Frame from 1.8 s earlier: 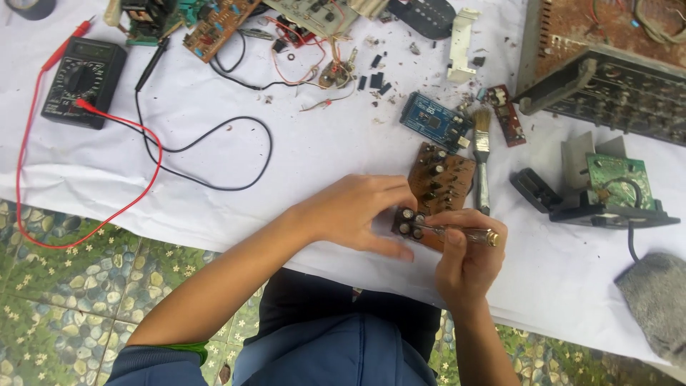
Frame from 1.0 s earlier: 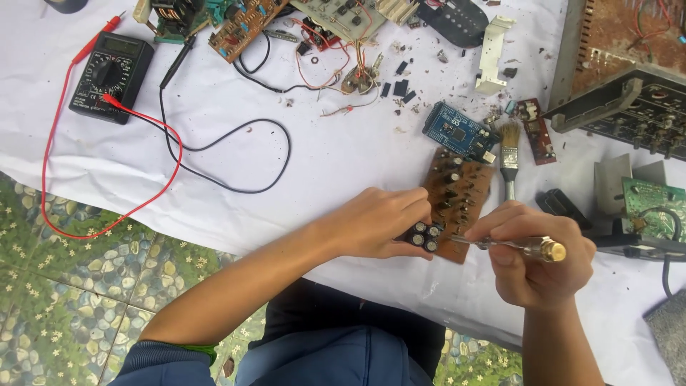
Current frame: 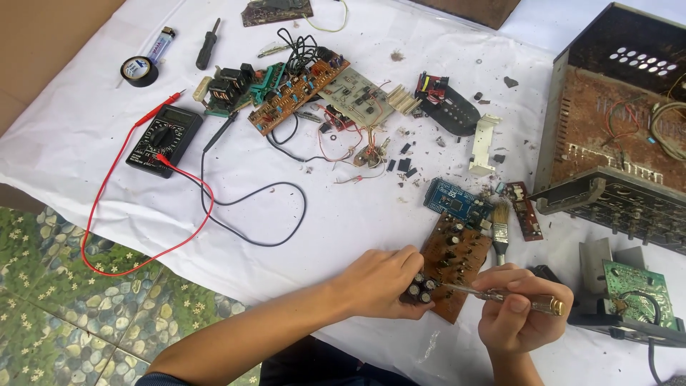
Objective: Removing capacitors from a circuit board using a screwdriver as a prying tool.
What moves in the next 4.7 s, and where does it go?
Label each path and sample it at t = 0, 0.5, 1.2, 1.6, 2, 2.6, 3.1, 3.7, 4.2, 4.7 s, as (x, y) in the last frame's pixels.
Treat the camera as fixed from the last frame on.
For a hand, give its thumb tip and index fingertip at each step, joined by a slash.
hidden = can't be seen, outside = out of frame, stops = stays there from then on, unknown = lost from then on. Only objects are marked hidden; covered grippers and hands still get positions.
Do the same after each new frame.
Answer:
clear-handled screwdriver with gold cap: (502, 297) (485, 287) (478, 291) (483, 293) (473, 316) (473, 348) (458, 333) (445, 342) (442, 341) (466, 318)
left hand: (429, 303)/(410, 272) (420, 302)/(418, 262) (410, 300)/(414, 270) (407, 292)/(411, 297) (415, 290)/(409, 294) (411, 290)/(406, 294) (414, 291)/(414, 294) (413, 284)/(417, 289) stops
right hand: (522, 293)/(525, 283) (497, 286)/(491, 280) (486, 297)/(493, 284) (504, 291)/(507, 280) (481, 324)/(475, 312) (469, 377)/(474, 359) (449, 345)/(454, 328) (431, 356)/(444, 343) (428, 343)/(438, 337) (469, 326)/(470, 318)

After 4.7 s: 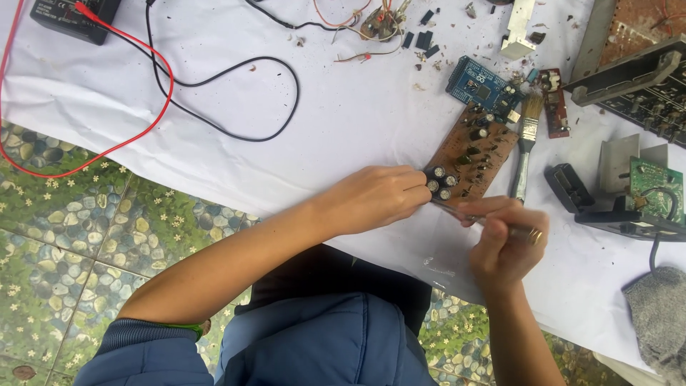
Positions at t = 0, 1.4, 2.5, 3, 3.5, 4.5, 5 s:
clear-handled screwdriver with gold cap: (489, 221) (465, 204) (473, 208) (457, 201) (462, 197) (477, 204) (458, 193)
left hand: (418, 193)/(425, 196) (414, 198)/(419, 198) (410, 198)/(412, 202) (413, 197)/(410, 200) (412, 193)/(407, 198) (405, 194)/(401, 201) (407, 198)/(400, 202)
right hand: (496, 229)/(490, 221) (460, 196)/(460, 197) (507, 205)/(468, 215) (475, 191)/(445, 206) (501, 200)/(458, 200) (526, 215)/(475, 211) (496, 200)/(450, 198)

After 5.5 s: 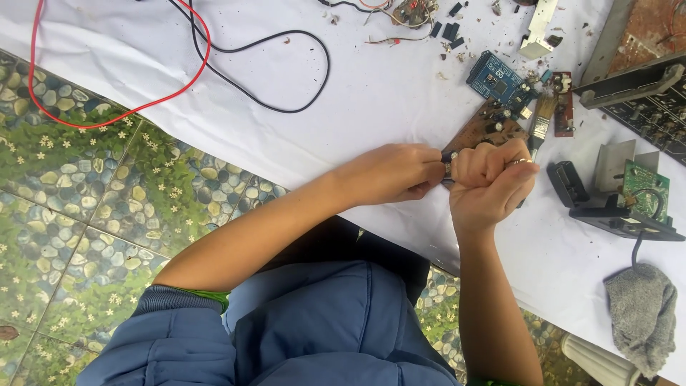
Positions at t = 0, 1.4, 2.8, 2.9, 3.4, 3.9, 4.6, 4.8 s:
clear-handled screwdriver with gold cap: (489, 172) (479, 188) (497, 164) (489, 167) (495, 166) (492, 188) (476, 198) (483, 191)
brown circuit board with capacitors: (483, 140) (489, 134) (496, 132) (492, 134) (490, 137) (489, 142) stops
left hand: (426, 177)/(420, 184) (428, 165)/(431, 170) (441, 169)/(435, 167) (442, 173)/(428, 175) (441, 178)/(429, 177) stops
right hand: (542, 169)/(491, 173) (517, 230)/(475, 201) (524, 183)/(479, 179) (525, 188)/(471, 186) (545, 176)/(489, 176) (542, 226)/(493, 205) (514, 239)/(474, 212) (526, 230)/(481, 207)

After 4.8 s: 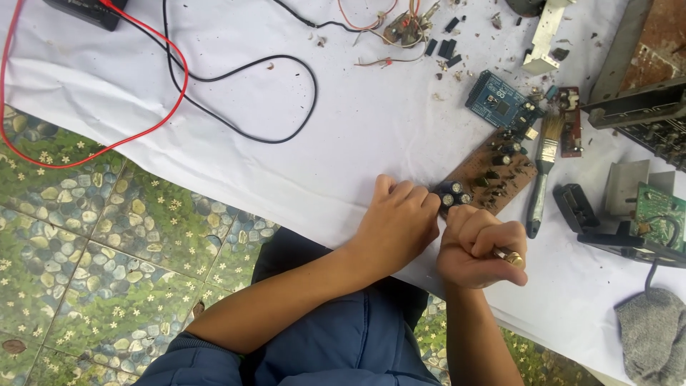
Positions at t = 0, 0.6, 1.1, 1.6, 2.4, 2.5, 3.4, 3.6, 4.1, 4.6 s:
clear-handled screwdriver with gold cap: (480, 236) (484, 225) (495, 237) (490, 242) (481, 226) (481, 224) (484, 223) (486, 219) (491, 208) (488, 206)
right hand: (525, 285)/(479, 252) (537, 260)/(483, 238) (546, 280)/(493, 250) (540, 288)/(493, 257) (525, 261)/(479, 235) (523, 259)/(478, 232) (526, 254)/(476, 229) (531, 245)/(480, 225) (551, 219)/(493, 210) (545, 214)/(499, 212)

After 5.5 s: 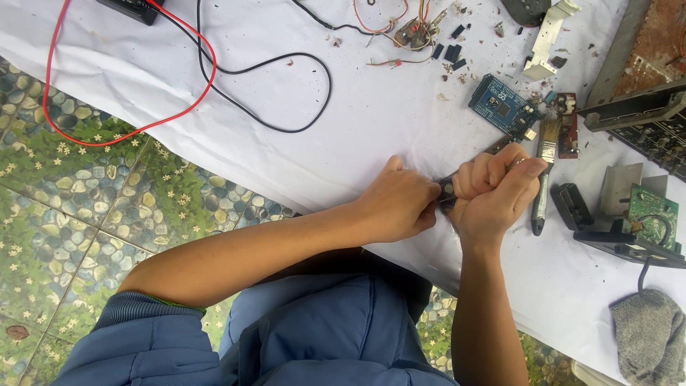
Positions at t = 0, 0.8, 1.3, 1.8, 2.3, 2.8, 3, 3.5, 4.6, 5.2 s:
clear-handled screwdriver with gold cap: (488, 182) (489, 186) (478, 217) (486, 199) (480, 206) (482, 206) (483, 206) (500, 194) (597, 246) (608, 266)
brown circuit board with capacitors: (482, 169) (481, 167) (484, 179) (483, 176) (481, 172) (486, 173) (486, 173) (499, 176) stops
left hand: (426, 204)/(424, 211) (426, 206)/(425, 211) (427, 201)/(426, 205) (425, 207)/(423, 208) (423, 209)/(419, 210) (420, 211)/(417, 214) (420, 213)/(417, 215) (411, 253)/(400, 253) (401, 134)/(383, 140) (448, 203)/(470, 185)
right hand: (550, 165)/(495, 182) (558, 170)/(500, 186) (526, 244)/(480, 228) (542, 211)/(489, 205) (528, 223)/(481, 212) (532, 223)/(484, 213) (533, 225)/(484, 215) (561, 208)/(512, 204) outside/(625, 266) outside/(642, 257)

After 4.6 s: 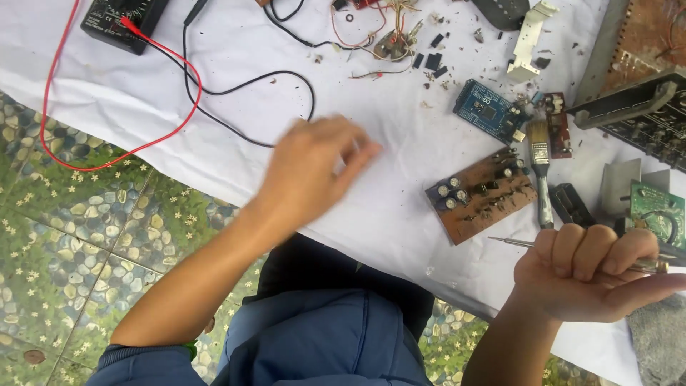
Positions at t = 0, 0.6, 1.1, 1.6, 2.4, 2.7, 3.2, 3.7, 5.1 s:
clear-handled screwdriver with gold cap: (579, 254) (599, 274) (557, 212) (518, 195) (489, 246) (494, 256) (492, 253) (493, 255) (471, 215)
brown circuit board with capacitors: (481, 195) (480, 182) (466, 170) (460, 162) (457, 155) (457, 159) (454, 163) (456, 162) (462, 164)
left hand: (377, 148)/(362, 154) (435, 214)/(456, 194) (429, 220)/(453, 190) (428, 223)/(443, 179) (417, 190)/(407, 195) (433, 227)/(450, 194) (432, 228)/(442, 197) (434, 223)/(445, 194) (438, 222)/(444, 207)
right hand: (681, 289)/(610, 274) outside/(633, 264) (604, 193)/(550, 203) (571, 203)/(529, 193) (471, 256)/(507, 241) (478, 267)/(510, 251) (472, 261)/(510, 245) (473, 257)/(500, 264) (453, 224)/(455, 183)

